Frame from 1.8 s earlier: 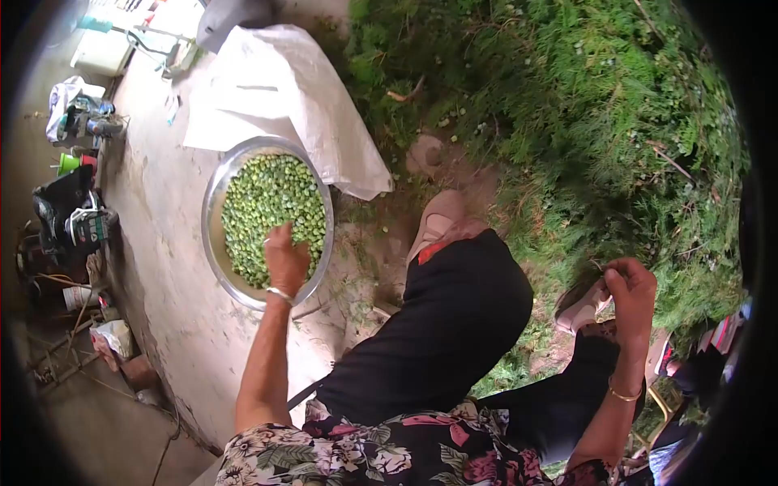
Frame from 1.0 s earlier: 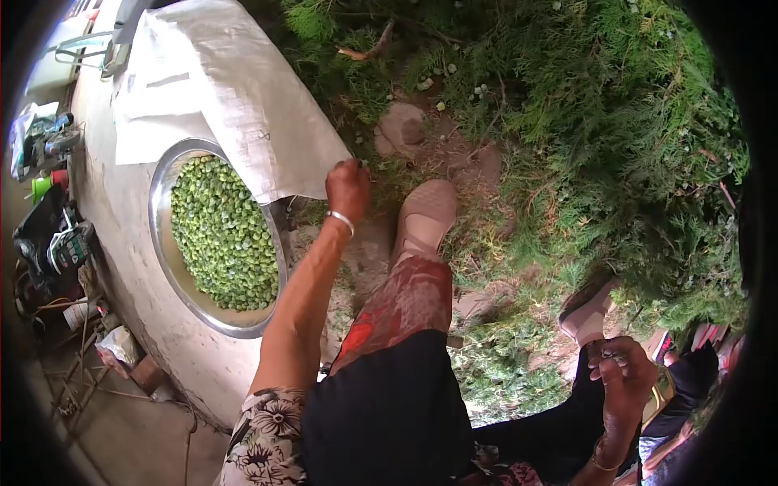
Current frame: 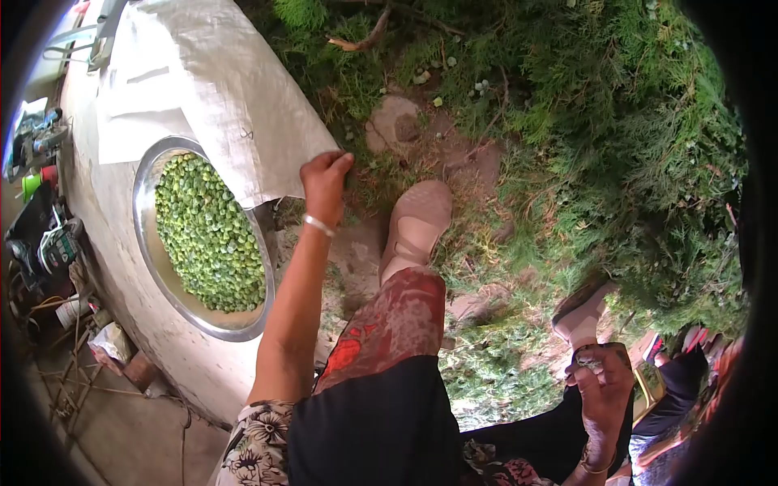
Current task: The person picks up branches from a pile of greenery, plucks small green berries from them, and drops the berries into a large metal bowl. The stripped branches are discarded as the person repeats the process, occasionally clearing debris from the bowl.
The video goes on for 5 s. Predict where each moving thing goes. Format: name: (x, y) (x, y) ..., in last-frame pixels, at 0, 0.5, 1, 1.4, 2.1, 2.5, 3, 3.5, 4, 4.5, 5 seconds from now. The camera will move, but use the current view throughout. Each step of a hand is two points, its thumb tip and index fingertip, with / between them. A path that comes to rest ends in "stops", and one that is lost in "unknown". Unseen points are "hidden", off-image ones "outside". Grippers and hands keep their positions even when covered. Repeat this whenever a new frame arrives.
handful of green berries: hidden hidden (357, 204) (368, 199) (370, 164) (348, 183) (410, 210) (336, 286) (345, 237) hidden hidden
left hand: (349, 159)/(347, 154) (359, 140)/(346, 133) (356, 187)/(359, 184) (361, 185)/(371, 177) (372, 162)/(368, 157) (350, 164)/(352, 159) (436, 194)/(441, 190) (344, 287)/(337, 287) (347, 237)/(346, 223) (340, 192)/(332, 144) (448, 107)/(449, 91)
right hand: (579, 367)/(583, 357) (576, 365)/(582, 354) (575, 366)/(580, 356) (570, 369)/(577, 360) (568, 371)/(575, 361) (569, 373)/(575, 363) (568, 381)/(585, 338) (559, 372)/(572, 340) (554, 370)/(569, 339) (562, 377)/(576, 346) (562, 384)/(576, 350)

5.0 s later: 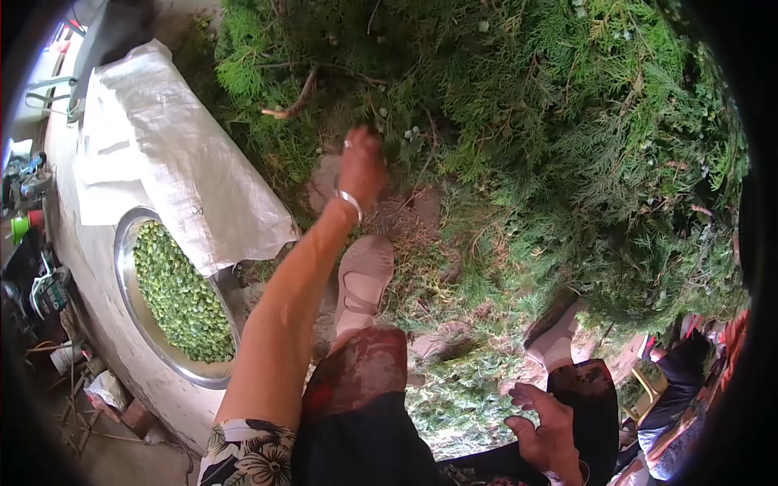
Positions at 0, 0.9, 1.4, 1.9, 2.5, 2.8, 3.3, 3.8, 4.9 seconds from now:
cypress branch with berries: hidden hidden hidden hidden (453, 198) (510, 303) (629, 477) hidden (627, 467)
left hand: (380, 159)/(379, 143) (411, 167)/(419, 132) (433, 244)/(430, 237) (413, 164)/(409, 139) (423, 234)/(440, 227) (473, 283)/(489, 273) unknown
right hand: (510, 419)/(521, 386) (503, 428)/(514, 397) (503, 425)/(515, 396) (503, 426)/(515, 394) (510, 428)/(525, 396) (541, 431)/(577, 401) (619, 467)/(619, 464) (624, 485)/(641, 476) (635, 455)/(642, 471)

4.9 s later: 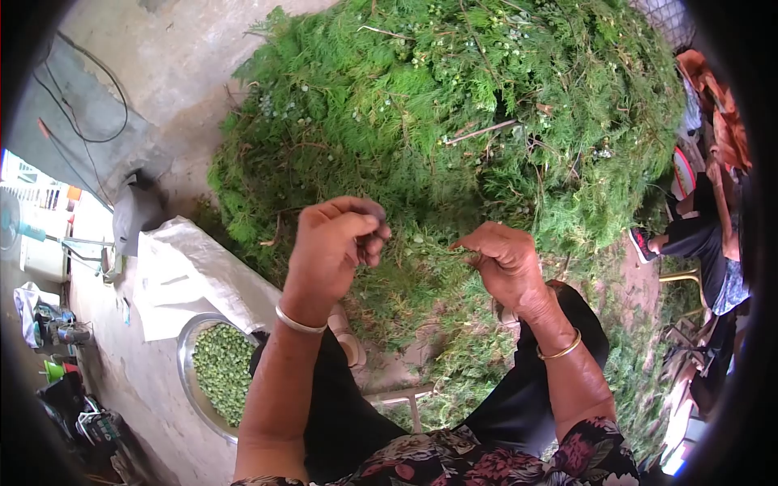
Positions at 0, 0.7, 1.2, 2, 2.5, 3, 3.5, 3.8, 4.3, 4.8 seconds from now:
cypress branch with berries: (435, 253) (430, 256) (426, 254) (426, 242) (423, 243) (429, 237) (442, 231) (444, 212) (437, 220) (441, 225)
handful of green berries: (366, 241) (371, 248) (376, 253) (365, 245) (358, 240) (391, 250) (361, 251) (356, 240) (408, 254) (387, 260)
left hand: (368, 203)/(377, 210) (413, 249)/(411, 255) (391, 221)/(395, 228) (425, 258)/(409, 243) (358, 217)/(369, 219) (422, 260)/(412, 247) (377, 234)/(382, 235) (351, 210)/(364, 218) (413, 226)/(424, 223) (401, 227)/(400, 235)
right hand: (477, 256)/(462, 248) (470, 261)/(450, 246) (445, 254)/(444, 243) (440, 264)/(457, 269) (444, 261)/(468, 271) (445, 256)/(463, 267) (456, 248)/(472, 263) (478, 225)/(480, 237) (466, 233)/(466, 244) (461, 236)/(475, 249)

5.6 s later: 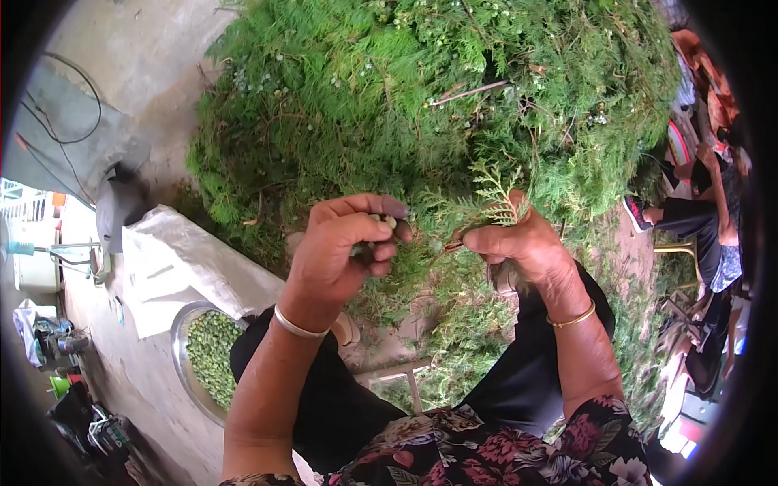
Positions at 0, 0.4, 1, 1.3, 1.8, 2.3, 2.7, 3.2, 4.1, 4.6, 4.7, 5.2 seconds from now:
cypress branch with berries: (468, 221) (465, 229) (451, 232) (461, 250) hidden hidden hidden hidden hidden hidden hidden hidden
handful of green berries: (372, 238) (371, 234) (369, 228) (369, 225) (408, 239) (412, 241) (422, 248) (425, 258) (306, 231) hidden hidden hidden
left hand: (387, 216)/(402, 210) (434, 259)/(432, 251) (441, 248)/(441, 238) (373, 194)/(388, 197) (412, 222)/(426, 223) (408, 216)/(429, 220) (422, 222)/(434, 226) (435, 228)/(441, 234) (298, 207)/(309, 207) (185, 376)/(177, 368) (189, 381)/(176, 370) (301, 271)/(300, 260)
right hand: (467, 242)/(468, 213) (458, 255)/(474, 223) (445, 265)/(457, 235) (474, 285)/(471, 251) (426, 257)/(429, 243) (458, 214)/(468, 229) (444, 226)/(446, 223) (457, 227)/(453, 228) (448, 234)/(461, 246) (438, 243)/(449, 245) (443, 246)/(453, 245) (475, 265)/(474, 259)

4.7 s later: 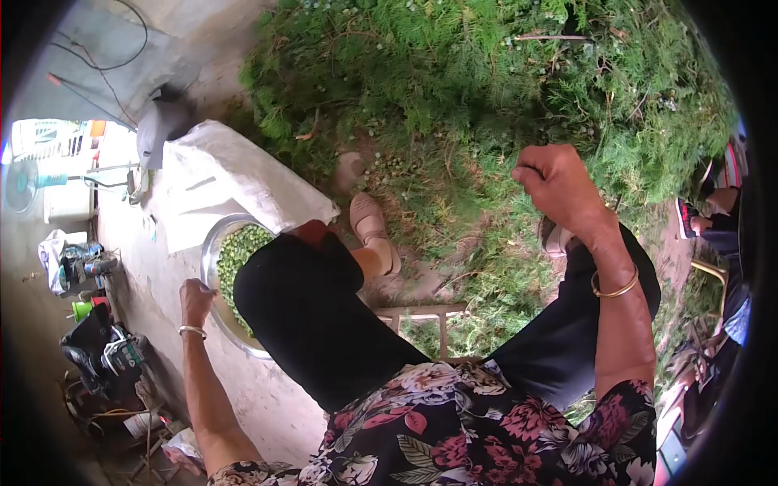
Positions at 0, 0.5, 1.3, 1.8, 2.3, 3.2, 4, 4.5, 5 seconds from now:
small cypress sprig with berries: hidden hidden hidden hidden hidden (496, 267) (547, 180) (584, 190) (566, 185)
left hand: (214, 295)/(202, 283) (354, 186)/(354, 176) (438, 136)/(439, 138) (464, 163)/(466, 165) (494, 194)/(497, 197) (493, 271)/(495, 268) (544, 184)/(548, 166) (540, 213)/(542, 198) (565, 190)/(564, 174)
right hand: (520, 171)/(530, 174) (547, 202)/(547, 195) (536, 217)/(534, 194) (548, 199)/(553, 189) (565, 195)/(571, 185) (552, 200)/(553, 182) (565, 182)/(575, 176) (597, 173)/(596, 178) (579, 182)/(577, 183)

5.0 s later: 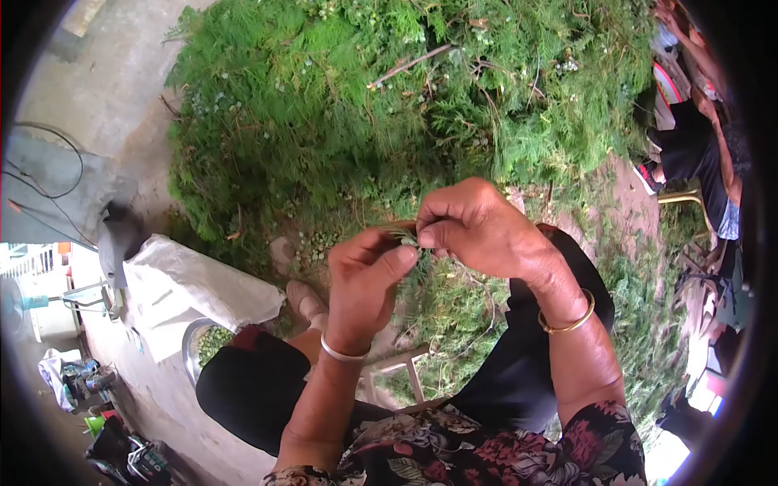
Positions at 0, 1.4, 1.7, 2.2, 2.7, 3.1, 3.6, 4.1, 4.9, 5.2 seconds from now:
small cypress sprig with berries: (413, 245) (263, 314) (308, 287) (350, 282) hidden hidden hidden hidden hidden hidden
left hand: (411, 253)/(414, 231) (265, 319)/(269, 295) (306, 289)/(311, 266) (364, 294)/(367, 286) (218, 318)/(214, 301) (199, 381)/(191, 366) (291, 256)/(290, 245) (316, 250)/(308, 236) (342, 236)/(320, 224) (326, 241)/(323, 229)
right hand: (425, 238)/(427, 238) (318, 340)/(308, 306) (340, 297)/(356, 292) (367, 262)/(387, 263) (409, 259)/(405, 254) (413, 259)/(407, 251) (413, 262)/(405, 253) (395, 271)/(392, 253) (395, 286)/(387, 262) (393, 287)/(384, 265)

